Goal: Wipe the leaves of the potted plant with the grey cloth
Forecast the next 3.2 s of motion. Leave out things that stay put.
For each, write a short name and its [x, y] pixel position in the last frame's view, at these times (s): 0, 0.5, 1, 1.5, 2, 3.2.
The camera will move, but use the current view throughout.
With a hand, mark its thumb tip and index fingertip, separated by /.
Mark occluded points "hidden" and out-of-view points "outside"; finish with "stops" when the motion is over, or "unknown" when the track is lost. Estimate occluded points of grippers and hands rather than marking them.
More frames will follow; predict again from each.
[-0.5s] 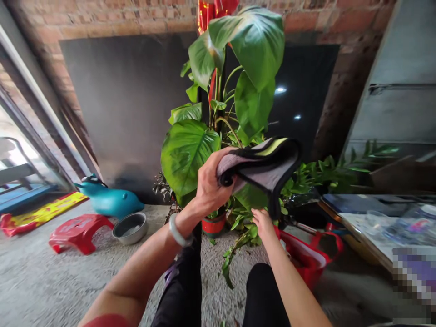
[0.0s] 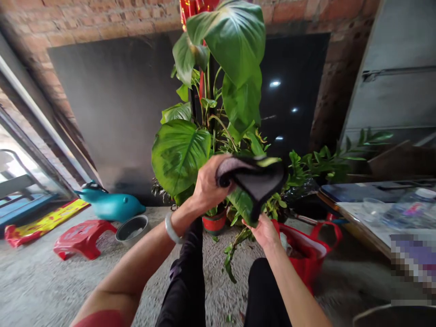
grey cloth with black and yellow trim: [253, 179] [250, 193] [232, 213] [222, 248] [222, 266] [217, 229]
left hand: [227, 182]/[234, 163] [222, 192]/[230, 172] [204, 206]/[217, 189] [205, 227]/[222, 215] [207, 242]/[225, 233] [201, 218]/[214, 210]

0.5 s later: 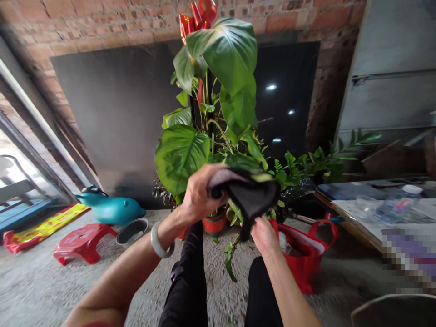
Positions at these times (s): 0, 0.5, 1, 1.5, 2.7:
grey cloth with black and yellow trim: [247, 191] [231, 210] [223, 243] [222, 260] [217, 226]
left hand: [221, 191]/[229, 171] [205, 204]/[217, 188] [206, 224]/[222, 213] [208, 239]/[225, 230] [202, 217]/[214, 209]

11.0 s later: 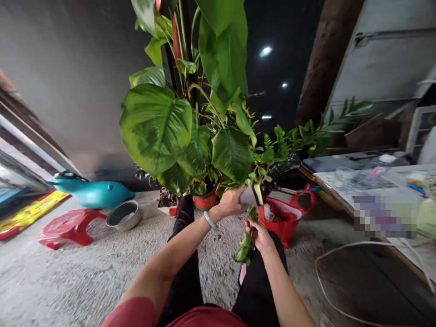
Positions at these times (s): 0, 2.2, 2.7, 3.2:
grey cloth with black and yellow trim: [251, 195] [244, 221] [257, 176] [263, 192]
left hand: [242, 204]/[246, 194] [253, 219]/[249, 217] [249, 187]/[253, 177] [241, 184]/[250, 179]

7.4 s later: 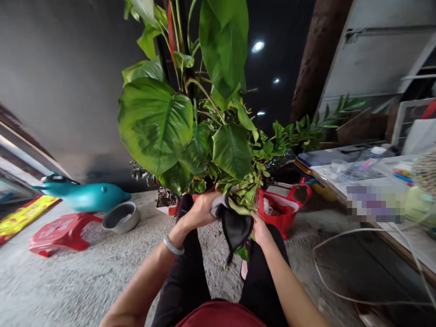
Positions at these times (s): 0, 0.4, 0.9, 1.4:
grey cloth with black and yellow trim: [234, 221] [246, 161] [237, 171] [226, 191]
trailing leafy green vine: [248, 241] [246, 223] stops
left hand: [218, 214]/[222, 210] [233, 177]/[238, 171] [221, 179]/[225, 171] [213, 198]/[215, 189]

